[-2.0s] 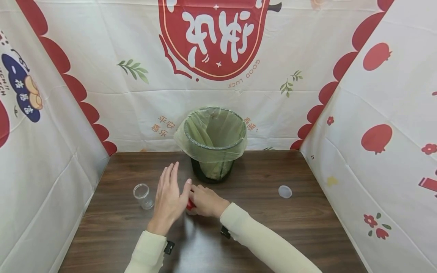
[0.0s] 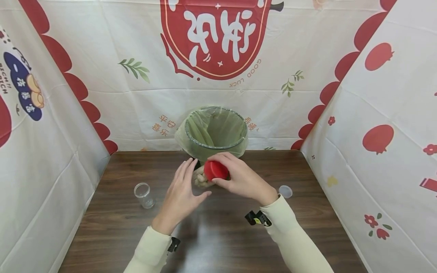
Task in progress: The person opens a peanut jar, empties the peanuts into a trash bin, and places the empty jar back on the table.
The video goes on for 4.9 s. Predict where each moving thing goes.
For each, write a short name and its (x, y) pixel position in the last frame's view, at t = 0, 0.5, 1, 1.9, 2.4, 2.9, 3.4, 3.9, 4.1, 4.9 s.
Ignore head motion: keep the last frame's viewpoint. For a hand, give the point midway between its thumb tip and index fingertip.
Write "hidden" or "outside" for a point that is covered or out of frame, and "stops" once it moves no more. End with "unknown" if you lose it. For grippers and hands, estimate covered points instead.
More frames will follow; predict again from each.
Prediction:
red jar lid: (216, 171) (213, 175) (214, 175) (216, 178) stops
right hand: (217, 171) (215, 175) (218, 173) (218, 179) (220, 175) (220, 176) (221, 175) stops

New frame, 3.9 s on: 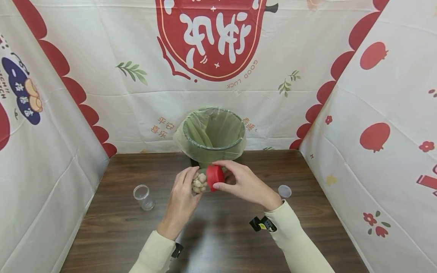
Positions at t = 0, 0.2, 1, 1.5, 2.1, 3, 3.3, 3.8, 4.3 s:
red jar lid: (215, 177) (216, 179) (217, 181) (217, 182) (216, 181) (217, 179) (217, 178) (221, 175) (231, 171)
right hand: (220, 177) (220, 179) (221, 178) (221, 182) (221, 177) (221, 178) (221, 176) (226, 175) (236, 171)

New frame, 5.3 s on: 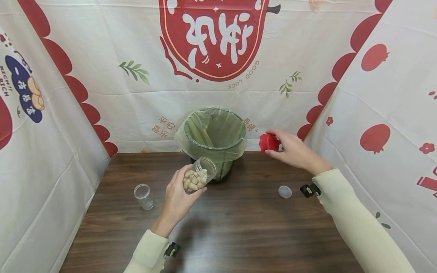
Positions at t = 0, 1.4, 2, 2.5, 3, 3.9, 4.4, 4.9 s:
red jar lid: (268, 143) (285, 176) (284, 179) (285, 179) (281, 180) stops
right hand: (273, 143) (292, 173) (292, 176) (294, 170) (291, 149) (252, 113) (248, 123) (248, 123)

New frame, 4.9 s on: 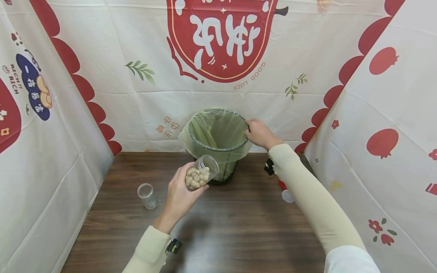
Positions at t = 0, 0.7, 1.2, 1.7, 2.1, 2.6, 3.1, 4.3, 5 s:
clear plastic jar: (201, 173) (196, 145) (198, 118) (205, 105) (206, 104) (205, 102) (203, 101) (210, 97) (208, 108)
peanuts: (197, 177) (191, 149) (192, 121) (199, 107) (202, 107) (202, 105) (213, 134) hidden hidden
left hand: (208, 174) (202, 147) (202, 118) (204, 103) (202, 100) (203, 95) (205, 94) (212, 90) (210, 101)

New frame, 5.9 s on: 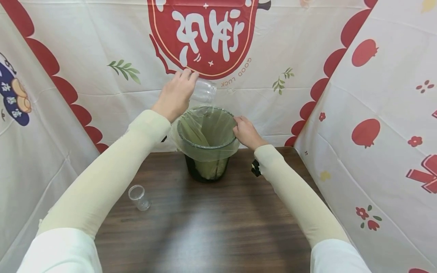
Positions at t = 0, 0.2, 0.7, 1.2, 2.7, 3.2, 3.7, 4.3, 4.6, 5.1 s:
clear plastic jar: (203, 91) (204, 98) (199, 112) (196, 113) (186, 111) (176, 121) (165, 138) (162, 167) (163, 181) (161, 192)
left hand: (201, 86) (201, 93) (199, 106) (196, 107) (187, 113) (179, 125) (173, 140) (171, 168) (171, 182) (168, 193)
right hand: (242, 121) (242, 121) (242, 121) (242, 121) (251, 112) (255, 126) (257, 145) (254, 159) (254, 165) (251, 170)

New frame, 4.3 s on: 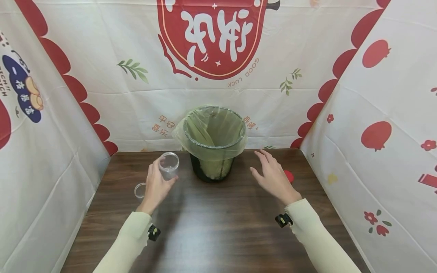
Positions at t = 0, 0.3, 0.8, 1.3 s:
clear plastic jar: (168, 166) (169, 180) (166, 190) (168, 192)
left hand: (177, 168) (177, 181) (173, 192) (174, 194)
right hand: (260, 160) (260, 165) (256, 171) (256, 173)

